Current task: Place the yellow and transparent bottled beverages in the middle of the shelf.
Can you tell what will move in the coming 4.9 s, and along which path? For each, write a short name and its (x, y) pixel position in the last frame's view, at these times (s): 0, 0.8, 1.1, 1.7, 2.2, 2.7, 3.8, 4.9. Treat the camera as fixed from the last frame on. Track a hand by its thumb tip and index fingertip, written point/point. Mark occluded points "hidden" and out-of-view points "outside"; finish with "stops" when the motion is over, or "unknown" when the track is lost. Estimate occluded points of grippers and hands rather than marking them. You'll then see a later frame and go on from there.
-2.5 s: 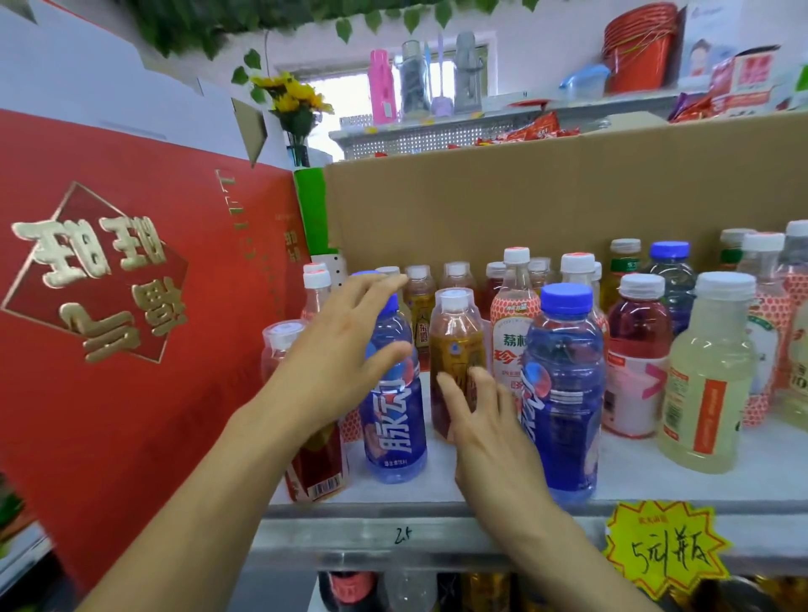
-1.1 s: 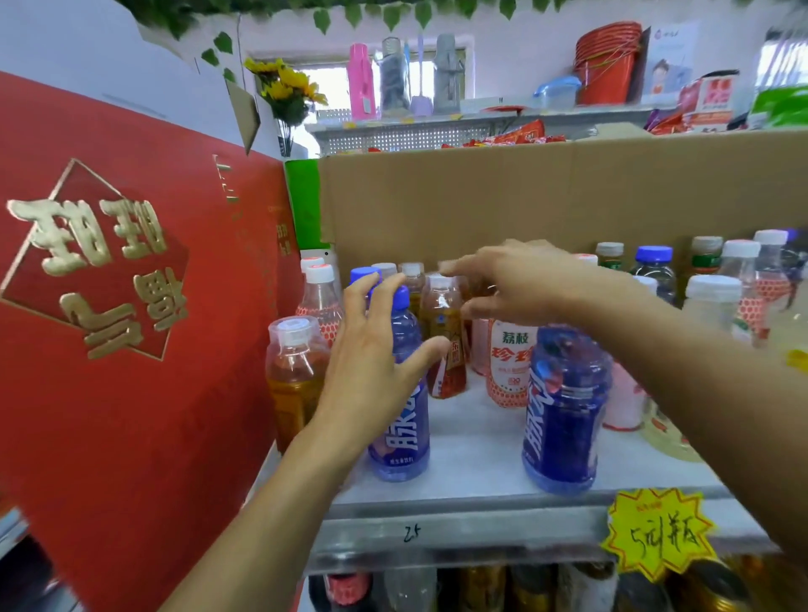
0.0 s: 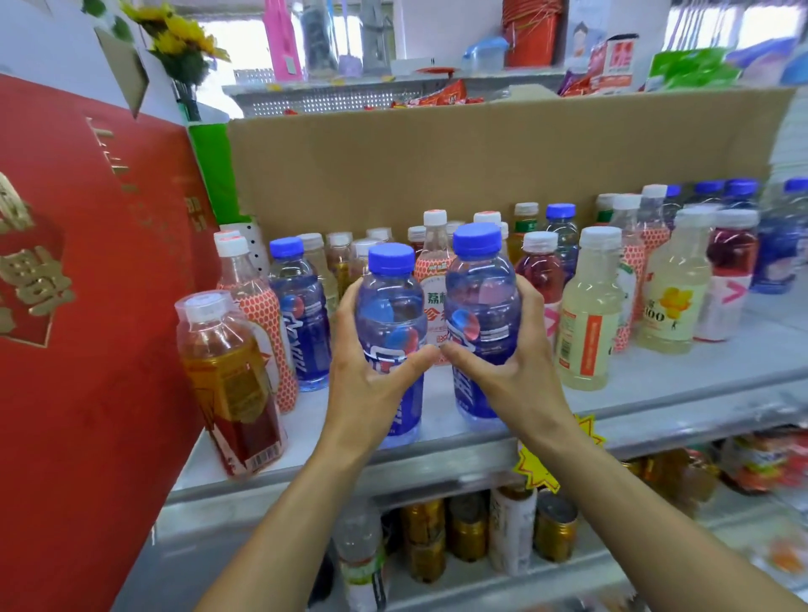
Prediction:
blue Mizone drink bottle: (391, 343) (768, 551) outside outside outside (795, 251) (789, 241) (789, 241)
blue Mizone drink bottle: (481, 322) outside outside outside outside outside (796, 245) (796, 245)
yellow jasmine tea bottle with green neck label: hidden hidden (793, 227) (793, 227) (793, 227) (793, 227) (793, 227) outside
left hand: (438, 349)/(368, 278) outside/(740, 437) outside outside outside outside/(760, 224) outside outside
right hand: (442, 345)/(499, 273) outside outside outside outside outside outside outside

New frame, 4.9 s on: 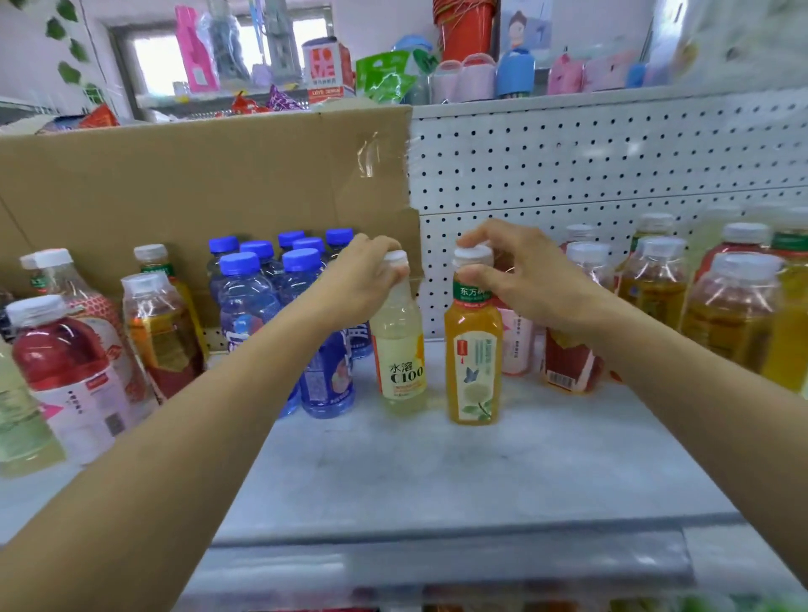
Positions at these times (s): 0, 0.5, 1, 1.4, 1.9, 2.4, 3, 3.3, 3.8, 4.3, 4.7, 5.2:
pale yellow C100 bottle: (399, 336) (395, 393) (415, 402) outside outside outside outside outside outside outside hidden hidden
yellow jasmine tea bottle with green neck label: (473, 338) (515, 372) (532, 383) (718, 384) outside outside outside outside outside outside outside outside
yellow jasmine tea bottle with green neck label: (789, 315) (789, 315) (789, 315) (789, 315) (789, 315) (789, 315) (807, 328) outside outside outside outside outside
left hand: (404, 263)/(401, 249) (440, 348)/(412, 304) (456, 395)/(418, 335) (647, 388)/(579, 327) outside outside outside outside outside (701, 500)/(633, 497) outside outside
right hand: (457, 266)/(456, 245) (465, 364)/(501, 322) (490, 395)/(538, 341) (718, 402)/(743, 343) outside outside outside outside outside outside outside outside

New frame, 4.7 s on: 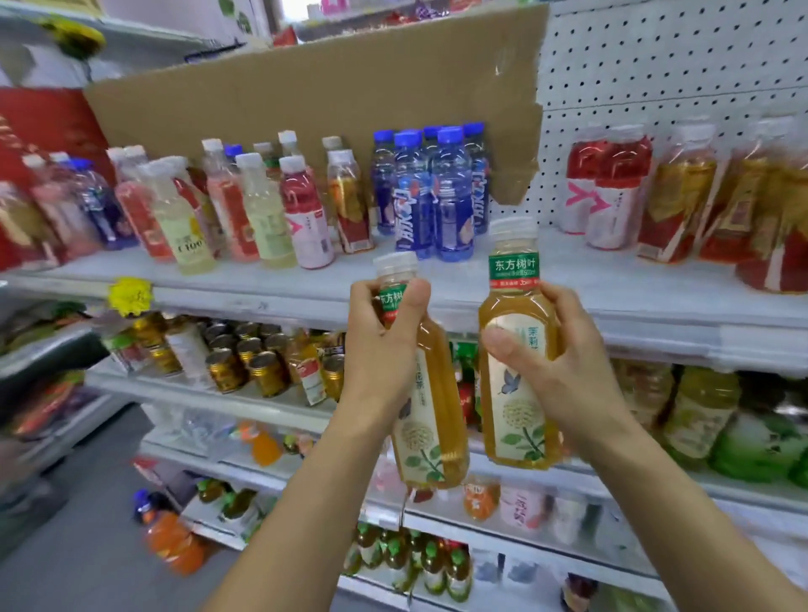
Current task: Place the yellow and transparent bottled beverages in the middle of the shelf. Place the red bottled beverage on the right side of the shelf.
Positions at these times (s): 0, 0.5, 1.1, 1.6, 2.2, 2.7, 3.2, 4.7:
yellow jasmine tea bottle with green neck label: (519, 346) (276, 298) (192, 246) (168, 216) (181, 217) (200, 219) (190, 216) (190, 216)
yellow jasmine tea bottle with green neck label: (420, 374) (236, 337) (148, 280) (99, 227) (137, 223) (139, 216) stops
pale yellow C100 bottle: (179, 221) (179, 221) (179, 221) (179, 221) (179, 221) (179, 221) (178, 222) (125, 326)
pale yellow C100 bottle: (266, 212) (266, 212) (266, 212) (266, 212) (266, 212) (266, 212) (271, 216) (179, 331)
left hand: (423, 274)/(409, 284) (203, 252)/(208, 264) (111, 209)/(120, 218) (61, 171)/(66, 177) (113, 184)/(119, 178) (110, 178)/(91, 157) (152, 170)/(157, 158) (101, 246)/(118, 264)
right hand: (493, 332)/(526, 281) (250, 286)/(283, 253) (170, 239)/(207, 212) (153, 219)/(190, 192) (164, 224)/(206, 201) (185, 230)/(221, 202) (229, 168)/(264, 149) (142, 258)/(157, 266)

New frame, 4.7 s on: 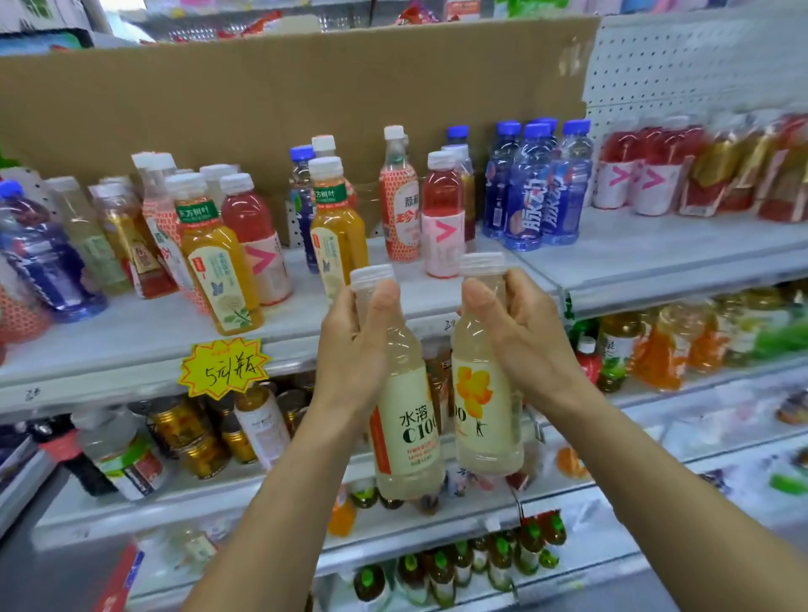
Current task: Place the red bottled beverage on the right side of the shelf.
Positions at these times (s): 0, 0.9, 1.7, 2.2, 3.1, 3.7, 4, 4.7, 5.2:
pale yellow C100 bottle: (396, 385) outside outside outside outside stops
pale yellow C100 bottle: (486, 366) outside outside outside outside outside stops
red vitamin water bottle with pink label: hidden hidden (796, 133) (796, 133) (796, 133) (796, 133) (796, 133) (798, 145) outside
left hand: (396, 275)/(397, 298) outside outside outside outside outside outside (804, 144)/(762, 136) outside/(803, 134)
right hand: (467, 279)/(467, 288) outside outside outside outside outside outside outside outside

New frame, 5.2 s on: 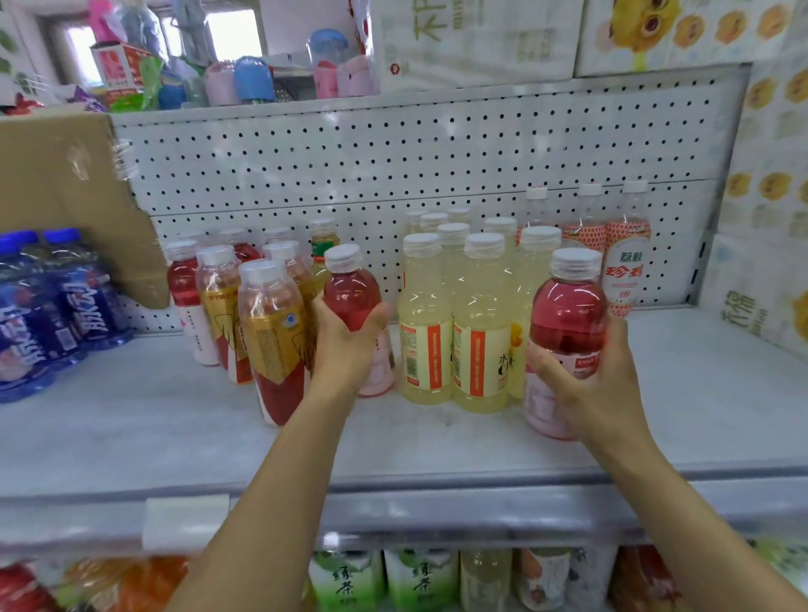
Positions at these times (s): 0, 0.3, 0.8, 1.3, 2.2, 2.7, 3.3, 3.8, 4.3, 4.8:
red vitamin water bottle with pink label: (564, 344) (548, 353) (451, 370) (131, 385) (171, 336) (155, 334) (120, 315) stops
red vitamin water bottle with pink label: (356, 321) (368, 344) (322, 373) outside (114, 321) (89, 298) (71, 295) stops
gold and red energy drink bottle: (275, 343) (275, 343) (275, 343) (275, 343) (275, 343) (275, 343) (278, 344) (300, 342) (300, 348) (249, 357)
gold and red energy drink bottle: (223, 313) (223, 313) (223, 313) (223, 313) (223, 313) (223, 313) (223, 313) (252, 325) (230, 345) (173, 364)
left hand: (389, 300)/(337, 281) (409, 326)/(347, 297) (366, 353)/(313, 308) (7, 356)/(16, 333) (146, 303)/(117, 286) (102, 277)/(114, 257) (178, 328)/(115, 259) (236, 247)/(214, 223) (245, 336)/(193, 272) (176, 351)/(151, 302)
right hand: (521, 349)/(565, 314) (505, 359)/(548, 316) (412, 387)/(452, 326) (73, 401)/(161, 325) (133, 345)/(205, 305) (144, 364)/(185, 304) (227, 321)/(285, 289) (254, 316)/(315, 284) (248, 367)/(319, 290) (191, 360)/(250, 307)

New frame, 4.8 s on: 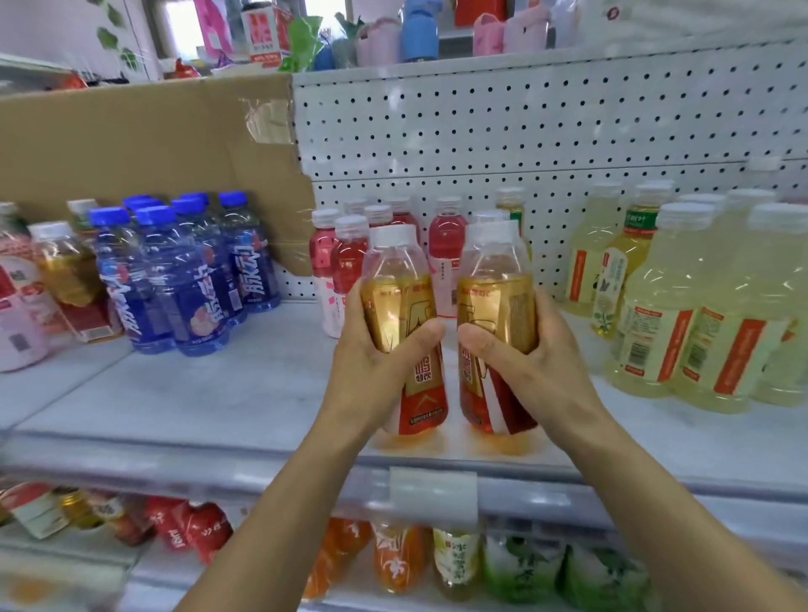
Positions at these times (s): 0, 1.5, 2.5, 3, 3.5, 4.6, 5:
gold and red energy drink bottle: (496, 331) outside outside outside outside outside outside
gold and red energy drink bottle: (403, 332) outside outside outside outside stops
left hand: (444, 318)/(387, 266) outside outside outside outside outside outside
right hand: (459, 330)/(492, 277) outside outside outside outside outside outside

